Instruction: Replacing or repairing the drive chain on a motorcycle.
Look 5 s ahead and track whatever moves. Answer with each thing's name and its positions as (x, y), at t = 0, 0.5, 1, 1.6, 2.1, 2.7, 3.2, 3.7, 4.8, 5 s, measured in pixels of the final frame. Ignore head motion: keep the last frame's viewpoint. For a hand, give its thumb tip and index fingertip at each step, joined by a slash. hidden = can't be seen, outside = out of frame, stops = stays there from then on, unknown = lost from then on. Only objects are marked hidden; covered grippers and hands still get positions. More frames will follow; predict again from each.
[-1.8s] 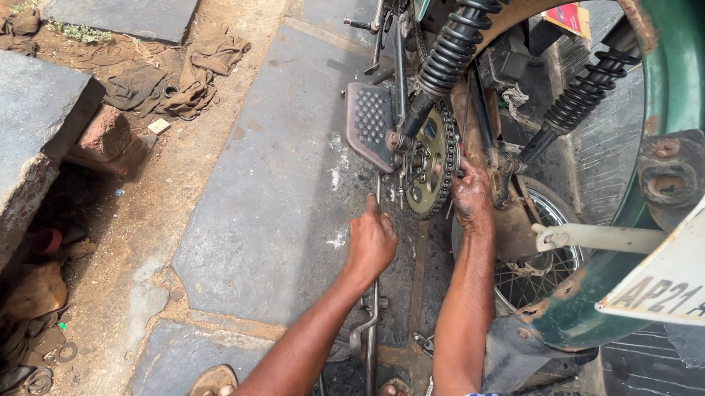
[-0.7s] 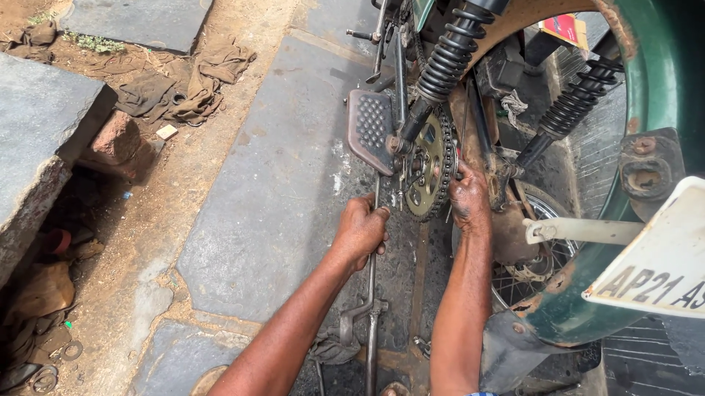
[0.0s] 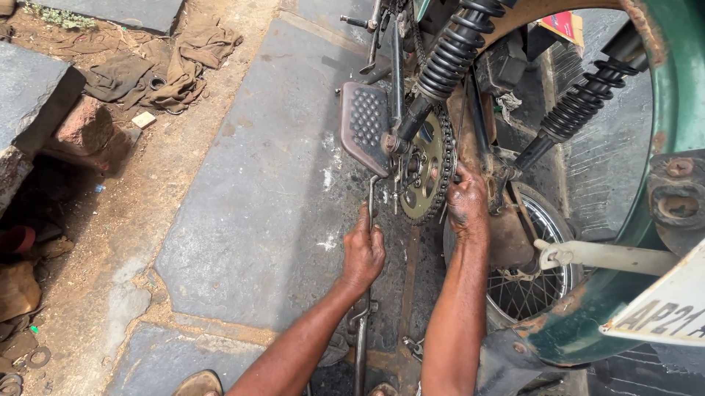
long offset ring spanner: (369, 251) (374, 264) (354, 236) (337, 199) (349, 214) (364, 248) (350, 217) (338, 193) (369, 261) (368, 263)
left hand: (374, 229)/(368, 203) (377, 223)/(367, 207) (367, 221)/(364, 211) (346, 190)/(346, 184) (359, 205)/(353, 201) (375, 223)/(364, 209) (360, 203)/(357, 196) (354, 186)/(348, 168) (374, 218)/(367, 205) (375, 222)/(367, 206)

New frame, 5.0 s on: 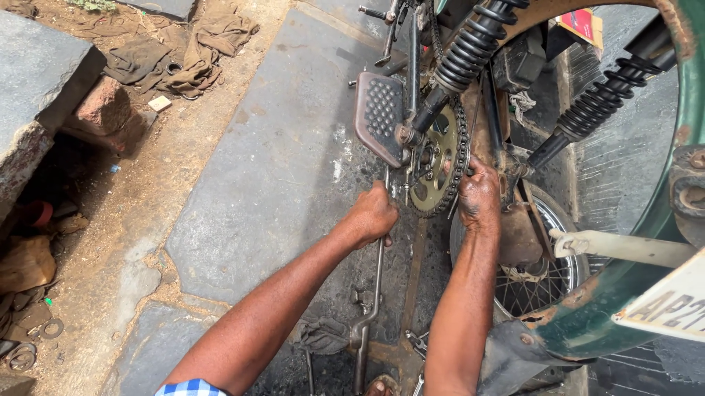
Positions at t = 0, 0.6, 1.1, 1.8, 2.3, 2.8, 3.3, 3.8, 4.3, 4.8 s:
long offset ring spanner: (381, 251) (343, 184) (351, 190) (361, 234) (379, 246) (372, 228) (348, 177) (365, 231) (373, 248) (383, 249)
left hand: (390, 210)/(383, 195) (358, 174)/(357, 165) (364, 184)/(365, 168) (365, 210)/(357, 197) (389, 206)/(383, 200) (378, 204)/(375, 190) (365, 166)/(361, 152) (370, 205)/(363, 186) (379, 210)/(372, 192) (395, 188)/(390, 196)

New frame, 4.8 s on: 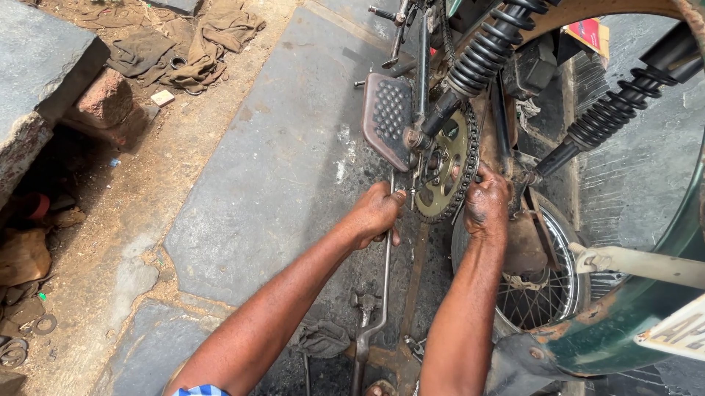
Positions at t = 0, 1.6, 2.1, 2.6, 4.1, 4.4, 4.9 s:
long offset ring spanner: (388, 255) (383, 204) (375, 205) (368, 206) (367, 169) (363, 138) (373, 183)
left hand: (401, 194)/(396, 201) (390, 196)/(384, 189) unknown

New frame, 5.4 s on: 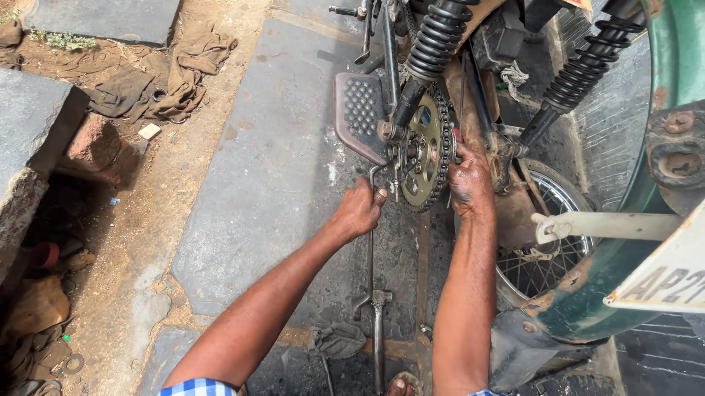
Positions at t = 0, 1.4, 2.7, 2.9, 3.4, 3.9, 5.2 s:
long offset ring spanner: (371, 233) (347, 171) (358, 217) (365, 211) (362, 233) (367, 251) (357, 218)
left hand: (385, 190)/(373, 192) (359, 170)/(362, 161) (375, 195)/(366, 184) (371, 193)/(365, 189) (376, 201)/(370, 202) (378, 187)/(377, 190) (374, 194)/(365, 187)

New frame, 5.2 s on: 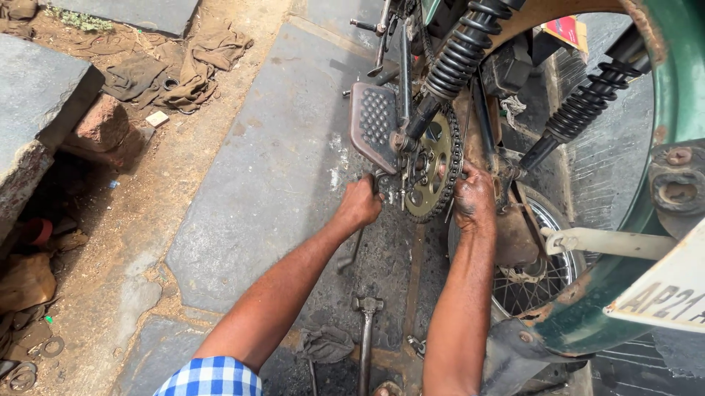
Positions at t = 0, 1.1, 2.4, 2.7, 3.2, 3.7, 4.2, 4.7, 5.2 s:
long offset ring spanner: (362, 220) (380, 251) (363, 199) (375, 225) (365, 236) (376, 251) (354, 185) (357, 176) (355, 211)
left hand: (381, 198)/(373, 191) (394, 182)/(394, 193) (374, 189)/(372, 185) (381, 197)/(375, 196) (379, 201)/(363, 177) (386, 199)/(385, 198) (361, 180)/(370, 166) (358, 185)/(365, 159) (364, 196)/(365, 182)

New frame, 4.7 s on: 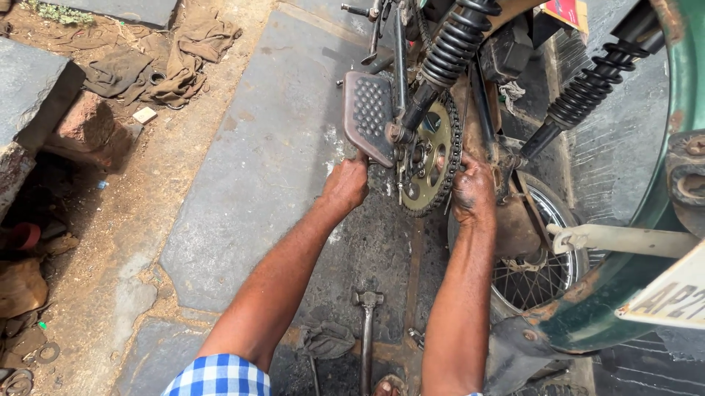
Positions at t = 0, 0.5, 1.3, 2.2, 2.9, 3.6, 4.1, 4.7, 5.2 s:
long offset ring spanner: (352, 169) (352, 206) (377, 246) (348, 178) (370, 231) (358, 176) (358, 192) (367, 199) (364, 213)
left hand: (354, 179)/(361, 152) (361, 191)/(361, 176) (390, 192)/(387, 192) (365, 175)/(361, 157) (386, 194)/(378, 197) (377, 178)/(373, 168) (385, 179)/(385, 177) (387, 195)/(378, 185) (376, 181)/(365, 178)
right hand: (438, 159)/(439, 148) (437, 159)/(439, 147) (437, 158)/(438, 147) (437, 159)/(439, 148) (438, 157)/(441, 147) (453, 160)/(453, 150) (472, 158)/(469, 153) (456, 175)/(455, 157) (448, 162)/(449, 153)

